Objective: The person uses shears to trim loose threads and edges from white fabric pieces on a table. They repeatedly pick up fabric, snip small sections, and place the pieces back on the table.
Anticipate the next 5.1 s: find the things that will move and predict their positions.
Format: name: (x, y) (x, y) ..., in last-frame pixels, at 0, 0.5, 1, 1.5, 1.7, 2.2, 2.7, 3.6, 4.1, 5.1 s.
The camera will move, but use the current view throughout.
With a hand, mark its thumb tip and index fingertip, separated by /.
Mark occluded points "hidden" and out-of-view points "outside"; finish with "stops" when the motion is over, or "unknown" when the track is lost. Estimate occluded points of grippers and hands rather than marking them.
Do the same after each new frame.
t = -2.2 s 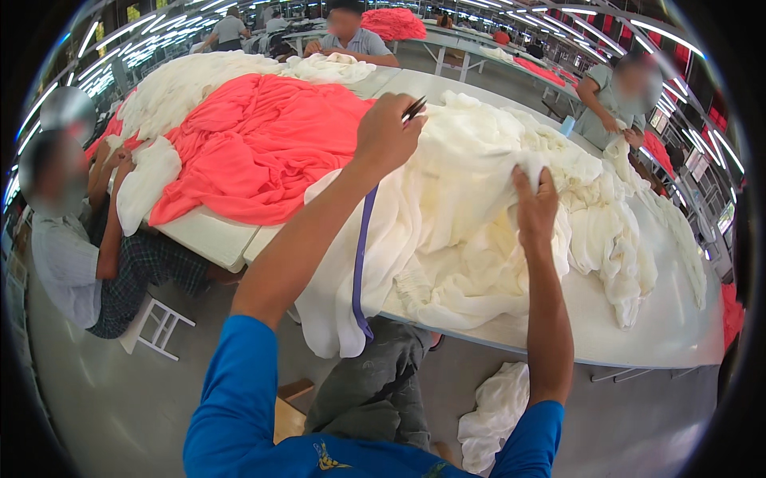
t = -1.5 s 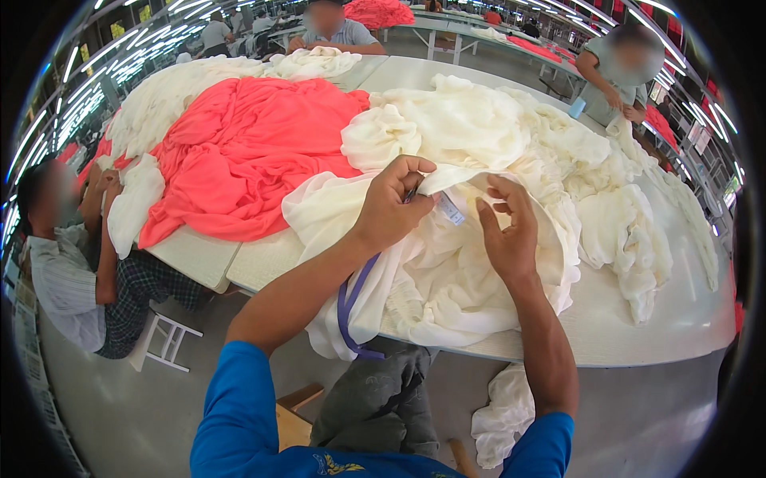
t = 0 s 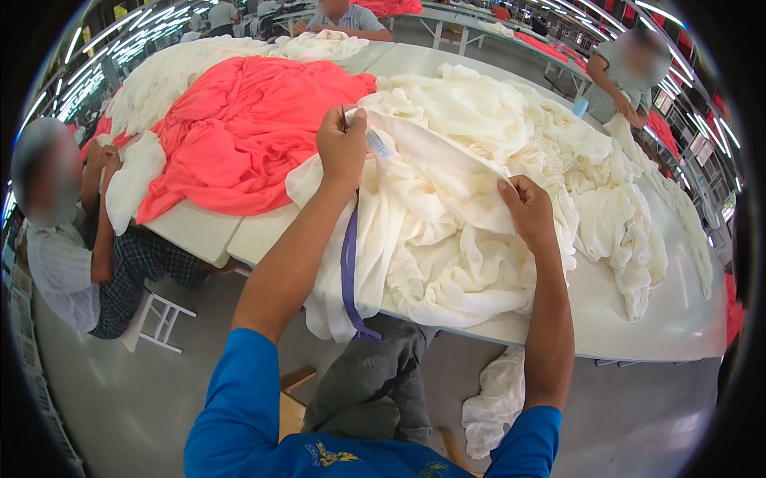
black thread snips with purple strap: (343, 121) (394, 145) (399, 148) (400, 150) (404, 151) (400, 153) (399, 157) (413, 157) stops
white garment with elastic waistband: (431, 221) (434, 224) (433, 228) (429, 232) (428, 235) (427, 238) (430, 225) (428, 239) (424, 237) (435, 233)
left hand: (361, 110)/(360, 113) (406, 138)/(405, 134) (410, 141)/(408, 139) (411, 147)/(409, 143) (413, 147)/(409, 144) (410, 153)/(410, 145) (412, 155)/(410, 151) (421, 156)/(418, 152) stops
right hand: (500, 187)/(500, 193) (526, 170)/(503, 168) (541, 165)/(524, 155) (479, 194)/(499, 162) (480, 195)/(499, 166) (436, 228)/(446, 182) (411, 275)/(403, 218) (439, 236)/(446, 226) (439, 239)/(446, 230) (508, 177)/(505, 173)

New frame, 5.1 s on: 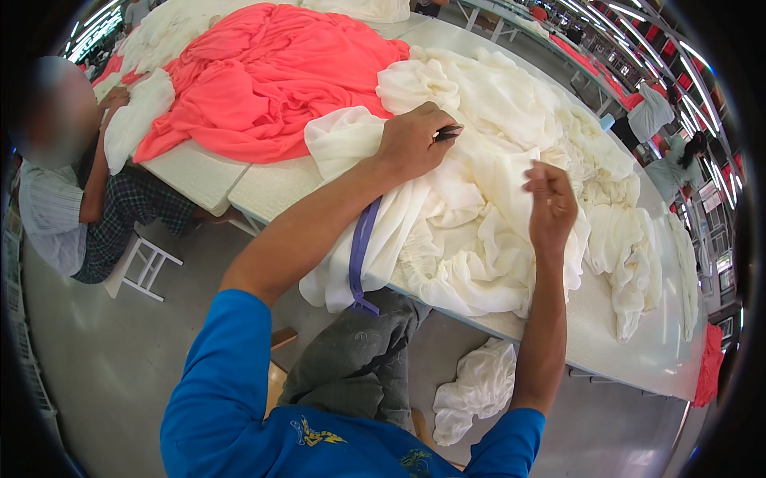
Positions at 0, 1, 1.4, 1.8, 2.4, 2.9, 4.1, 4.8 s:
black thread snips with purple strap: (446, 133) (415, 101) (418, 104) (424, 108) (417, 104) (420, 107) (457, 181) (427, 121)
white garment with elastic waistband: (452, 213) (442, 202) (444, 201) (444, 202) (443, 195) (446, 199) (475, 206) (457, 193)
left hand: (454, 135)/(452, 129) (424, 105)/(422, 94) (424, 107)/(422, 97) (427, 111)/(425, 102) (424, 107)/(421, 99) (424, 110)/(423, 100) (456, 184)/(472, 167) (437, 124)/(438, 112)
right hand: (536, 172)/(533, 167) (518, 178)/(516, 178) (547, 171)/(543, 169) (437, 255)/(446, 237) (516, 240)/(518, 223) (512, 203)/(509, 180) (553, 164)/(552, 157) (508, 184)/(516, 175)

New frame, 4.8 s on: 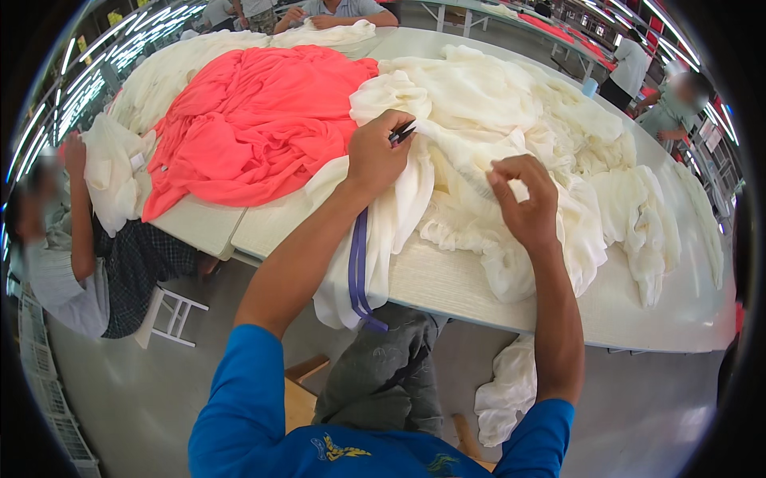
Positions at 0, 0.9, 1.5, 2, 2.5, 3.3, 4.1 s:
black thread snips with purple strap: (401, 133) (403, 131) (403, 129) (414, 136) (349, 156) (295, 354) (313, 361)
white garment with elastic waistband: (443, 197) (441, 192) (448, 198) (432, 187) (417, 193) (418, 211) (387, 248)
left hand: (411, 133)/(409, 122) (411, 130)/(407, 116) (406, 129)/(405, 116) (415, 140)/(412, 118) (369, 157)/(362, 135) (308, 355)/(306, 352) (337, 365)/(335, 359)
right hand: (489, 177)/(496, 165) (533, 176)/(518, 149) (554, 167)/(546, 150) (432, 241)/(427, 215) (459, 199)/(453, 194) (371, 309)/(381, 284) (394, 318)/(390, 295)

